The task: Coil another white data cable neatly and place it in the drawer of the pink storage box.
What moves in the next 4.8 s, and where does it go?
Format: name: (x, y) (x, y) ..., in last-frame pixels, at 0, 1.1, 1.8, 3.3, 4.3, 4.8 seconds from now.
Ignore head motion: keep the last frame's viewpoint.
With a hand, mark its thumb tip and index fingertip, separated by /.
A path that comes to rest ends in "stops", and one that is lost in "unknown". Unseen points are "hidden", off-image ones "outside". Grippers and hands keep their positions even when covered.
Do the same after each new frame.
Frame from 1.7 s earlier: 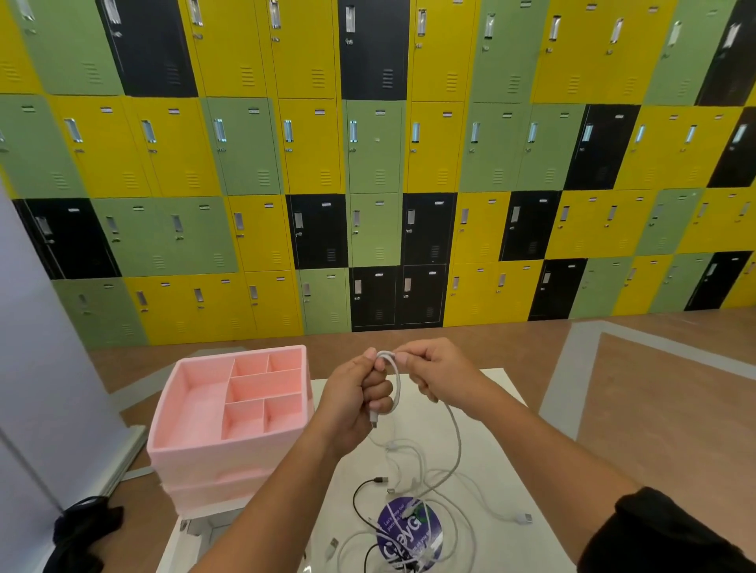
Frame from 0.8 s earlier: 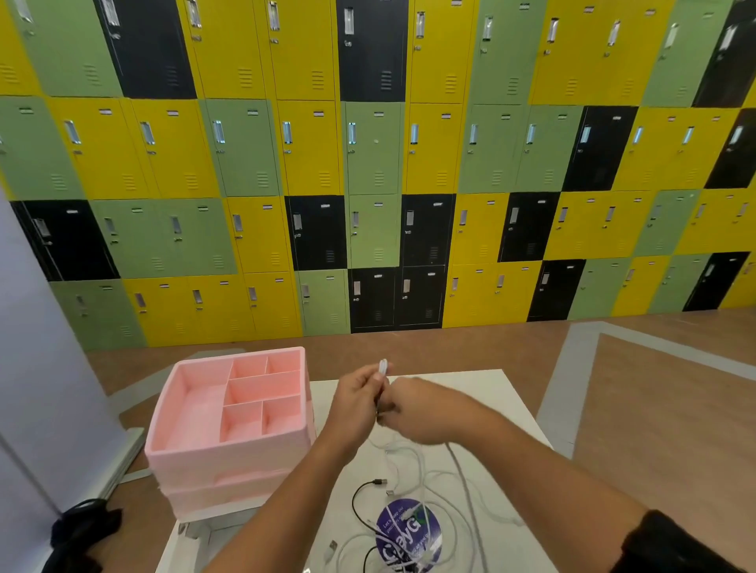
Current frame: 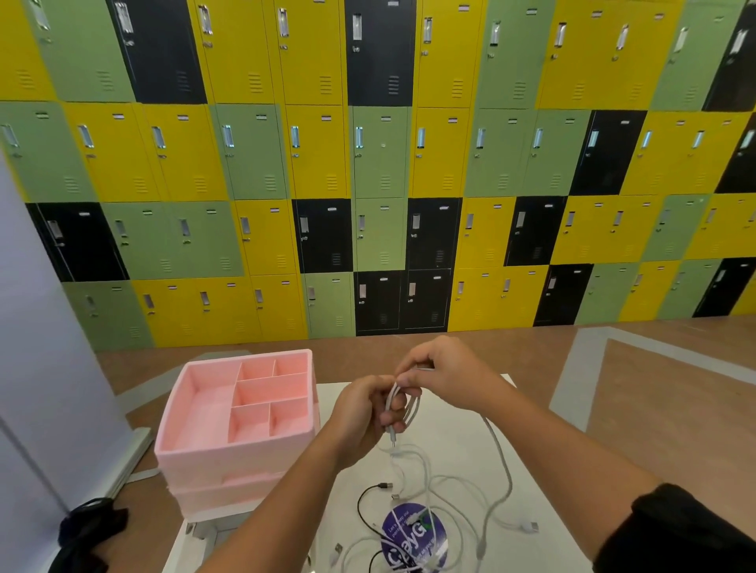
white data cable: (402, 403) (390, 392) (384, 373) (399, 416) (397, 404) (397, 397)
left hand: (391, 386)/(418, 392) (377, 364)/(377, 385) (363, 349)/(388, 357) (387, 382)/(388, 404) (388, 366)/(393, 393) (385, 363)/(390, 391)
right hand: (396, 378)/(396, 381) (396, 379)/(393, 394) (415, 379)/(408, 400) (411, 384)/(407, 387) (397, 373)/(402, 369) (403, 364)/(393, 368)

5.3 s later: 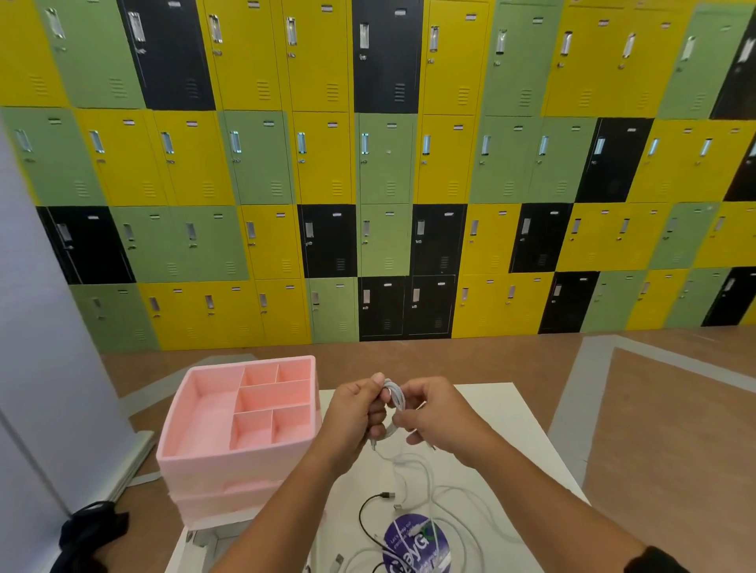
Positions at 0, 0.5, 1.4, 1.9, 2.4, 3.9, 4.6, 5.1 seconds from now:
white data cable: (395, 403) (392, 406) (383, 416) (380, 417) (377, 410) (388, 410) stops
left hand: (380, 372)/(390, 400) (384, 376)/(393, 402) (366, 378)/(378, 391) (374, 378)/(377, 396) (374, 376)/(374, 390) (386, 369)/(383, 389) (397, 384)/(394, 385) (377, 372)/(381, 390)
right hand: (398, 419)/(390, 406) (393, 415)/(401, 413) (390, 412)/(386, 405) (397, 407)/(389, 409) (396, 399)/(392, 402) (393, 409)/(386, 396) (405, 397)/(382, 380) (398, 389)/(394, 366)

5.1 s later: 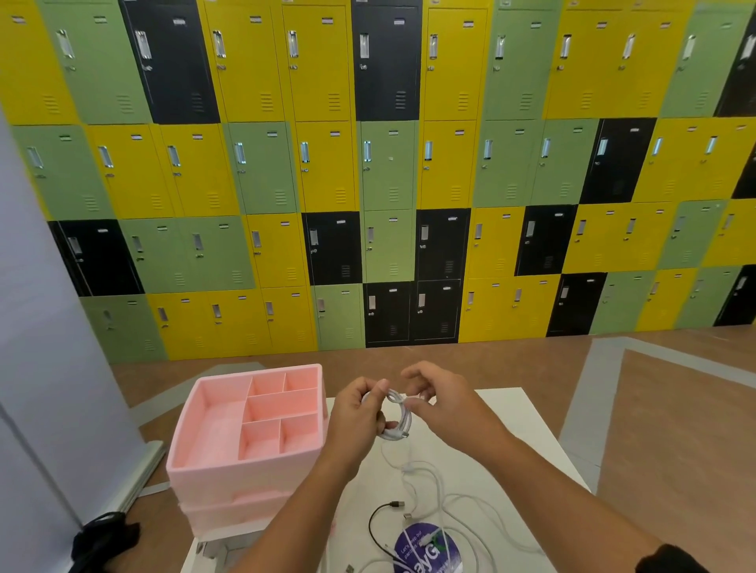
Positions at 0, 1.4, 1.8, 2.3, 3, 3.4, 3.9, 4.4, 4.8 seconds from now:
white data cable: (396, 416) (373, 394) (381, 391) (401, 401) (402, 400) (403, 398) (396, 400) (389, 400) (388, 403)
left hand: (384, 380)/(388, 398) (349, 374)/(361, 381) (359, 367)/(372, 374) (380, 374)/(396, 391) (378, 373)/(387, 385) (380, 378)/(386, 385) (375, 383)/(377, 386) (367, 377)/(370, 383) (372, 385)/(377, 387)
right hand: (405, 397)/(400, 373) (387, 435)/(386, 444) (379, 452)/(376, 456) (404, 417)/(398, 400) (395, 417)/(386, 414) (398, 409)/(390, 397) (399, 405)/(406, 389) (389, 417)/(396, 397) (385, 421)/(398, 415)

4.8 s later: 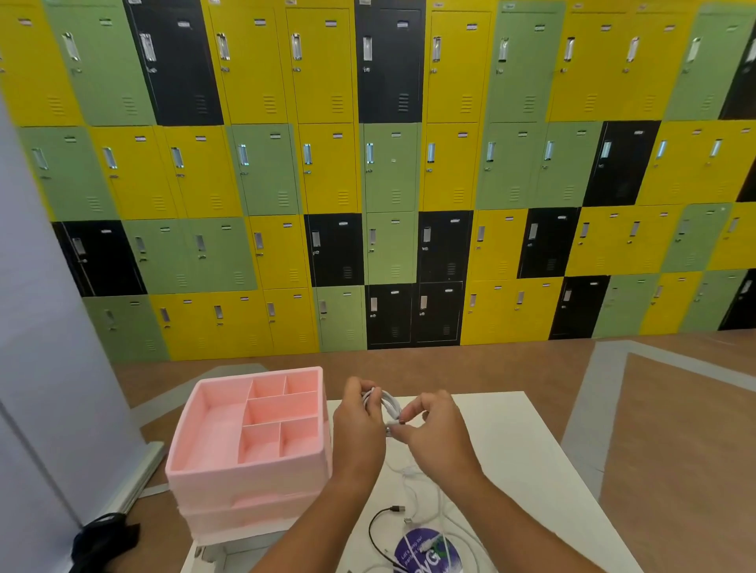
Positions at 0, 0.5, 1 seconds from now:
right hand: (386, 425)/(399, 420) (407, 421)/(405, 410) (403, 407)/(412, 410)

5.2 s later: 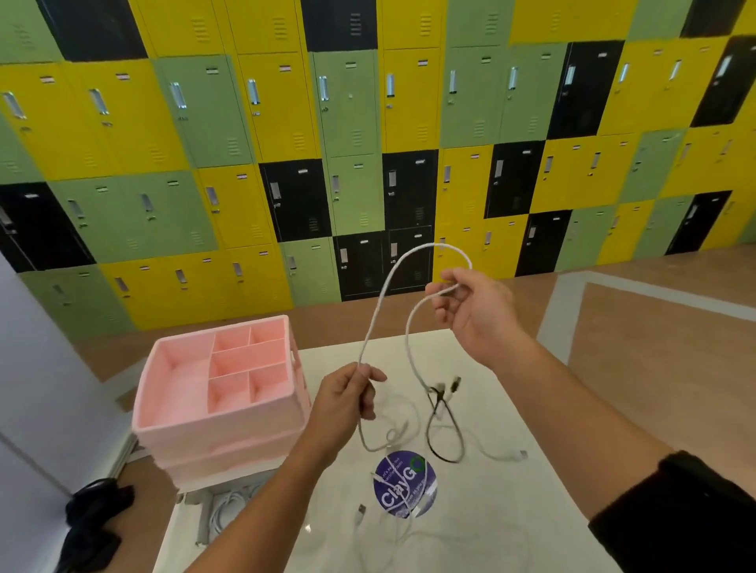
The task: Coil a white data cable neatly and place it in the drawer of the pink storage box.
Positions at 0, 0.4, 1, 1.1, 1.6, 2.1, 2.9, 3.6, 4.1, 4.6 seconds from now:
white data cable: (408, 254) (423, 253) (402, 320) (403, 316) (435, 307) (401, 393) (399, 324) (378, 359) (365, 347) (339, 397)
short black cable: (442, 428) (439, 455) (425, 503) stops
left hand: (364, 365)/(383, 382) (364, 320)/(392, 327) (373, 323)/(396, 328) (369, 315)/(392, 320) (381, 308)/(399, 311) (371, 349)/(388, 352) (360, 360)/(377, 380) (368, 359)/(380, 382) (355, 335)/(344, 364) (315, 338)/(316, 347)
right hand: (450, 276)/(440, 279) (445, 345)/(437, 343) (397, 348)/(393, 324) (404, 361)/(416, 350) (418, 409)/(416, 432) (437, 384)/(441, 378) (423, 337)/(402, 298) (379, 348)/(374, 356) (370, 349)/(366, 371) (344, 417)/(337, 432)

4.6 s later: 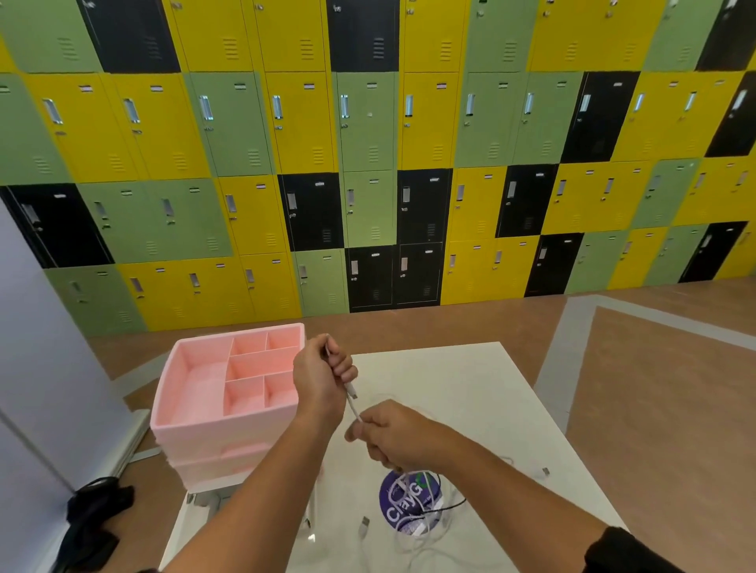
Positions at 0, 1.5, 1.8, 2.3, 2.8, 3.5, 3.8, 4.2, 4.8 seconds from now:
white data cable: (353, 406) (388, 368) (393, 364) (372, 373) (362, 388) (381, 362) (390, 362) (386, 355) (384, 341)
left hand: (333, 346)/(334, 355) (380, 358)/(388, 379) (383, 363)/(393, 380) (358, 340)/(384, 335) (349, 330)/(369, 339) (378, 344)/(391, 374) (384, 343)/(391, 366) (377, 341)/(403, 356) (372, 321)/(379, 341)
right hand: (358, 426)/(350, 441) (386, 353)/(382, 361) (398, 348)/(389, 356) (378, 399)/(381, 415) (371, 404)/(369, 418) (377, 349)/(384, 353) (386, 339)/(390, 350) (392, 336)/(393, 348) (393, 326)/(386, 346)

